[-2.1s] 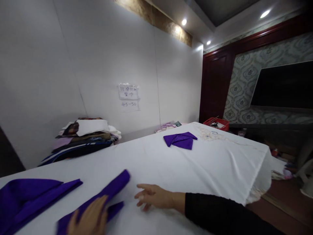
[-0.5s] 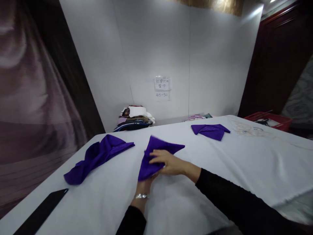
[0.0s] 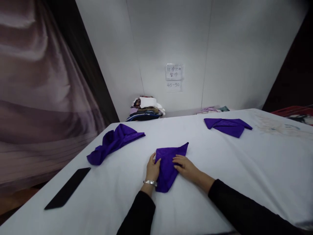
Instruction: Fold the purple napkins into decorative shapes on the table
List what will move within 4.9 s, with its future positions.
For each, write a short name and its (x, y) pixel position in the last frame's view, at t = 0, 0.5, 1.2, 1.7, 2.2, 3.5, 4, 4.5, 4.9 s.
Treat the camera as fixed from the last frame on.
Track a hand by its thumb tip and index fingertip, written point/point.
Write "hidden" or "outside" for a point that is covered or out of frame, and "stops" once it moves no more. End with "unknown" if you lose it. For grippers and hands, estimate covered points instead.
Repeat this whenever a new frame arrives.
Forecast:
purple cloth napkin: (168, 164) (174, 168) (165, 164) (165, 164) (166, 162) (165, 162) (167, 162) (173, 162) (177, 163)
left hand: (162, 157)/(157, 153) (170, 163)/(164, 151) (146, 162)/(144, 158) (144, 169)/(144, 174) (170, 151)/(167, 157) (178, 161)/(180, 164) (172, 158)/(174, 164) (157, 153)/(160, 161) (153, 164)/(155, 158)
right hand: (175, 167)/(171, 162) (183, 165)/(173, 153) (188, 158)/(183, 158) (181, 164)/(177, 164) (173, 174)/(170, 159) (180, 159)/(181, 162) (182, 155)/(185, 159) (191, 146)/(192, 146) (202, 144)/(201, 142)

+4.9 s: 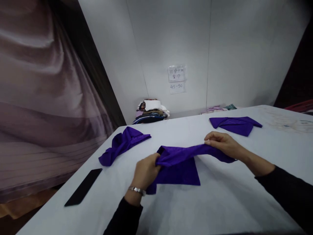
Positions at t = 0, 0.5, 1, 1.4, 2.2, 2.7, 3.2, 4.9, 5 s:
purple cloth napkin: (182, 162) (203, 143) (180, 149) (176, 176) (179, 147) (174, 148) (177, 146) (189, 163) (190, 166)
left hand: (159, 163)/(161, 157) (162, 150)/(163, 152) (147, 149)/(151, 145) (136, 174)/(141, 173) (138, 167)/(134, 162) (143, 159)/(147, 151) (153, 167)/(152, 165) (155, 189)/(152, 196) (155, 191)/(153, 200)
right hand: (207, 143)/(205, 141) (246, 95)/(242, 94) (167, 95)/(165, 94) (175, 143)/(171, 140) (194, 112)/(194, 109) (192, 171)/(186, 162) (215, 153)/(207, 152) (259, 175)/(250, 171) (264, 175)/(254, 169)

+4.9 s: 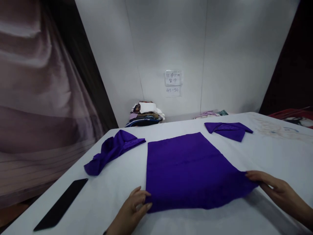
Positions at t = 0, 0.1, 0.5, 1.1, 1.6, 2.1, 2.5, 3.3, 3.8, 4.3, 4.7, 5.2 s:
purple cloth napkin: (188, 171) (190, 174) (184, 161) (179, 154) (177, 154) (181, 154) (180, 154) (174, 154) (176, 147) (177, 152) stops
left hand: (152, 204)/(148, 212) (152, 207)/(150, 218) (149, 161)/(151, 164) (150, 149)/(148, 154) (149, 149)/(148, 152) (148, 152)/(148, 153) (146, 150)/(147, 153) (147, 149)/(147, 152) (162, 151)/(161, 148) (172, 167)/(166, 158) (157, 167)/(150, 160) (166, 167)/(160, 158)
right hand: (258, 182)/(250, 179) (263, 182)/(254, 177) (228, 144)/(225, 141) (204, 137)/(202, 136) (200, 135)/(200, 136) (200, 136)/(201, 138) (199, 135)/(201, 138) (199, 135)/(200, 137) (179, 152)/(176, 149) (198, 160)/(196, 152) (206, 155)/(206, 147) (174, 154)/(174, 146)

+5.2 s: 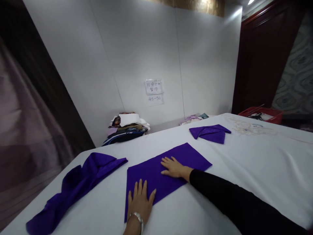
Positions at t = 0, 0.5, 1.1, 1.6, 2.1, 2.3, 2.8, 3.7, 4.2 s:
left hand: (153, 192)/(145, 181) (153, 188)/(145, 181) (143, 172)/(134, 170) (132, 172)/(129, 170) (130, 169)/(131, 171) (129, 169)/(129, 173) (135, 167)/(132, 165) (150, 171)/(142, 167) (137, 195)/(135, 186)
right hand: (162, 173)/(161, 162) (177, 157)/(178, 149) (178, 154)/(178, 148) (190, 150)/(190, 146) (189, 151)/(190, 145) (189, 151)/(189, 145) (182, 150)/(184, 144) (167, 177)/(166, 164) (194, 166)/(193, 157)

